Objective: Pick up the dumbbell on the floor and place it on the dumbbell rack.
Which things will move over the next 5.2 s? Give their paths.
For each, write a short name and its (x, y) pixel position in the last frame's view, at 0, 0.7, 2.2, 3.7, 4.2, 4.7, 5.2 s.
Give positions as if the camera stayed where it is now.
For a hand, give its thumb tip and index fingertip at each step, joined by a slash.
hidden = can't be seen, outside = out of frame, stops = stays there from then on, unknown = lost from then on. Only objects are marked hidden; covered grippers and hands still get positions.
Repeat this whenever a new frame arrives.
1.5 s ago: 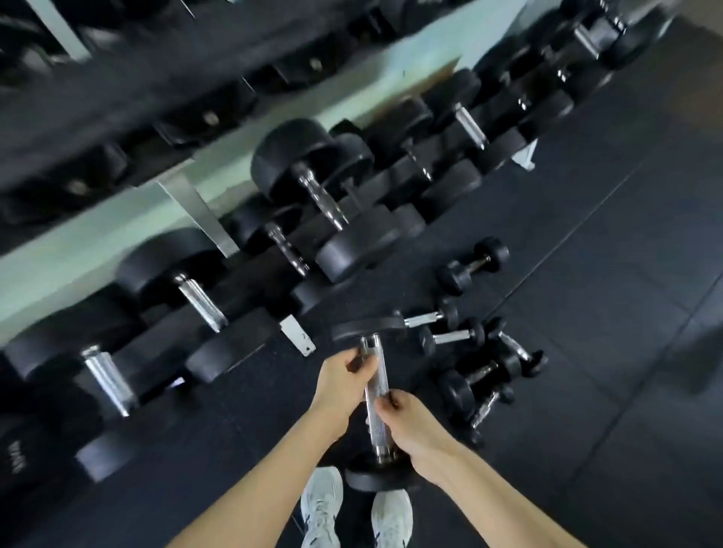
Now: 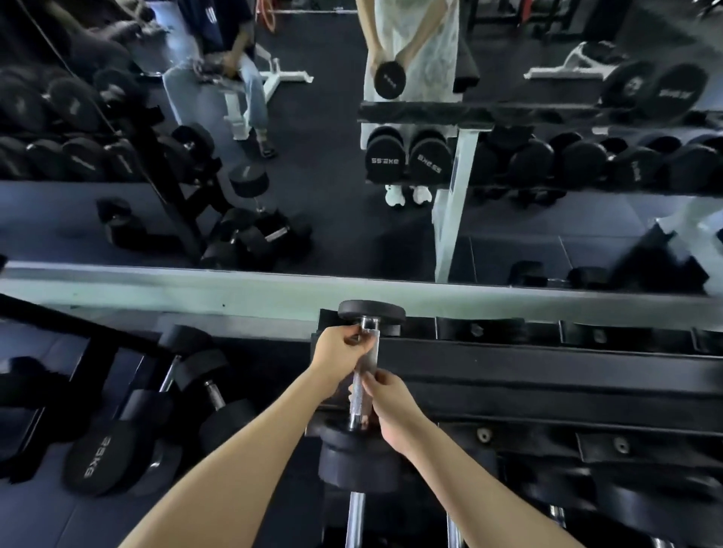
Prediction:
medium black dumbbell with straight chrome handle: outside outside outside outside outside outside (516, 408)
left hand: (377, 336)/(377, 342) (370, 338)/(361, 327) outside outside outside (703, 514)/(682, 508) (518, 358)/(514, 362)
right hand: (363, 374)/(351, 379) (353, 368)/(349, 370) outside outside outside outside (499, 389)/(500, 415)

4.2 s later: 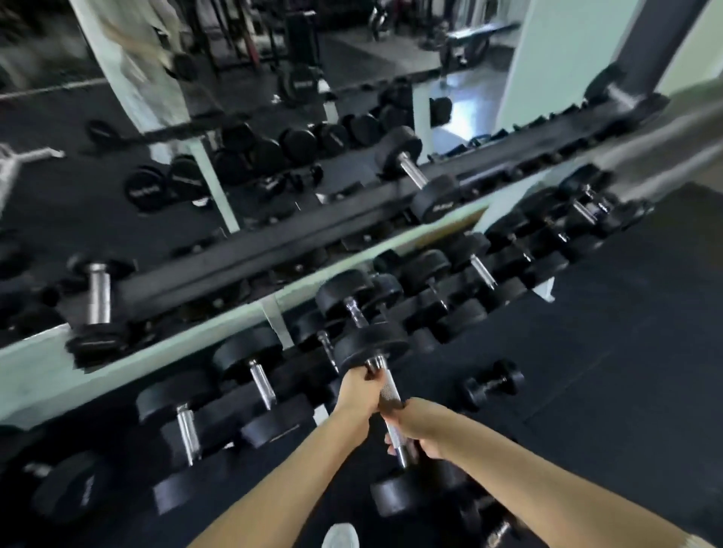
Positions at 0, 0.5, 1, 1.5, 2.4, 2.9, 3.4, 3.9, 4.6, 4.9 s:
medium black dumbbell with straight chrome handle: (390, 418) (258, 274) (203, 262) (200, 266) (194, 256) (194, 256) hidden hidden hidden hidden
small black dumbbell with contoured chrome handle: (499, 531) (499, 531) (499, 531) (499, 531) (499, 531) (499, 531) (499, 531) (499, 531) (497, 537) (522, 533)
left hand: (383, 370)/(386, 373) (250, 241)/(255, 249) (195, 237)/(200, 243) (192, 243)/(196, 248) (179, 247)/(185, 250) (365, 291)/(368, 289) (469, 409)/(472, 411) (507, 502)/(515, 504) (506, 521)/(510, 524) (530, 511)/(537, 515)
right hand: (377, 403)/(383, 418) (241, 266)/(250, 286) (187, 257)/(195, 271) (186, 260)/(191, 274) (248, 256)/(245, 258) (435, 357)/(433, 356) (538, 479)/(535, 472) (513, 539)/(509, 541) (501, 531)/(487, 526) (527, 524)/(511, 524)

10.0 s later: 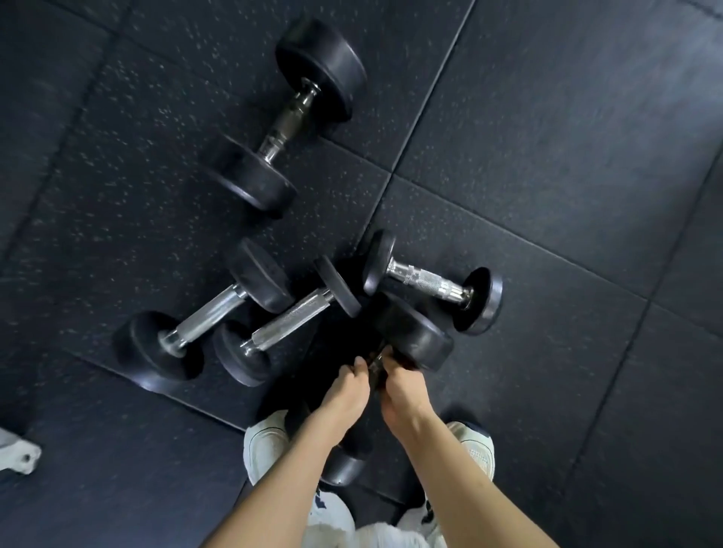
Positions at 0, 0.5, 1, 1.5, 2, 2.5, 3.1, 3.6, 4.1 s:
thick black dumbbell with dark metal handle: (372, 379) outside hidden hidden hidden hidden hidden hidden hidden
left hand: (360, 357)/(358, 367) (356, 466)/(374, 456) unknown
right hand: (381, 354)/(377, 352) (396, 436)/(371, 476) unknown

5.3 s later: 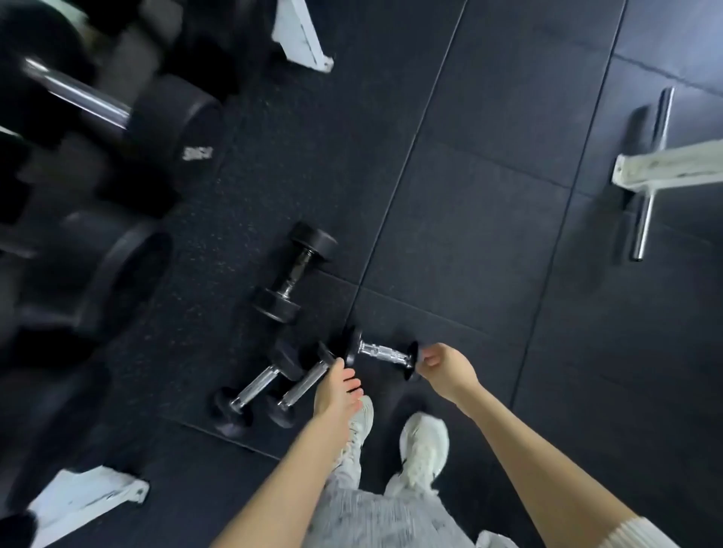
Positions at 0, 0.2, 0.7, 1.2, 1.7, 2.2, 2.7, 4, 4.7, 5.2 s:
small black dumbbell with contoured chrome handle: (384, 354) (384, 354) (383, 348) (441, 288) hidden hidden hidden outside outside outside
left hand: (343, 360)/(357, 373) (346, 350)/(364, 365) (387, 346)/(392, 337) (453, 288)/(461, 272) unknown
right hand: (421, 365)/(422, 372) (400, 361)/(404, 351) (393, 360)/(396, 351) (456, 310)/(469, 300) outside unknown

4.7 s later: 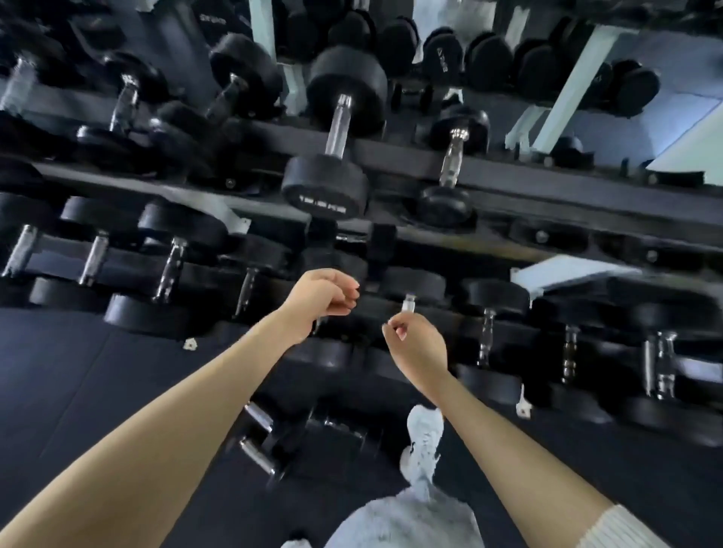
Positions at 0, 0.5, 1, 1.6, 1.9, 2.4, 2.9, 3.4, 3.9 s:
thick black dumbbell with dark metal handle: (345, 427) (345, 427) (345, 427) (343, 430) (348, 451) (379, 491) (502, 477) (641, 290) (593, 191)
left hand: (331, 303)/(355, 292) (327, 460)/(332, 467) (334, 436)/(336, 441) (338, 421)/(343, 422) (346, 441)/(348, 442) (382, 487)/(387, 479) (514, 465)/(523, 460) (650, 284)/(674, 272) (594, 185)/(614, 171)
right hand: (386, 323)/(385, 330) (381, 472)/(384, 470) (355, 441)/(360, 429) (345, 439)/(355, 435) (349, 458)/(358, 452) (379, 502)/(390, 505) (478, 492)/(492, 512) (620, 304)/(619, 314) (579, 205)/(582, 216)

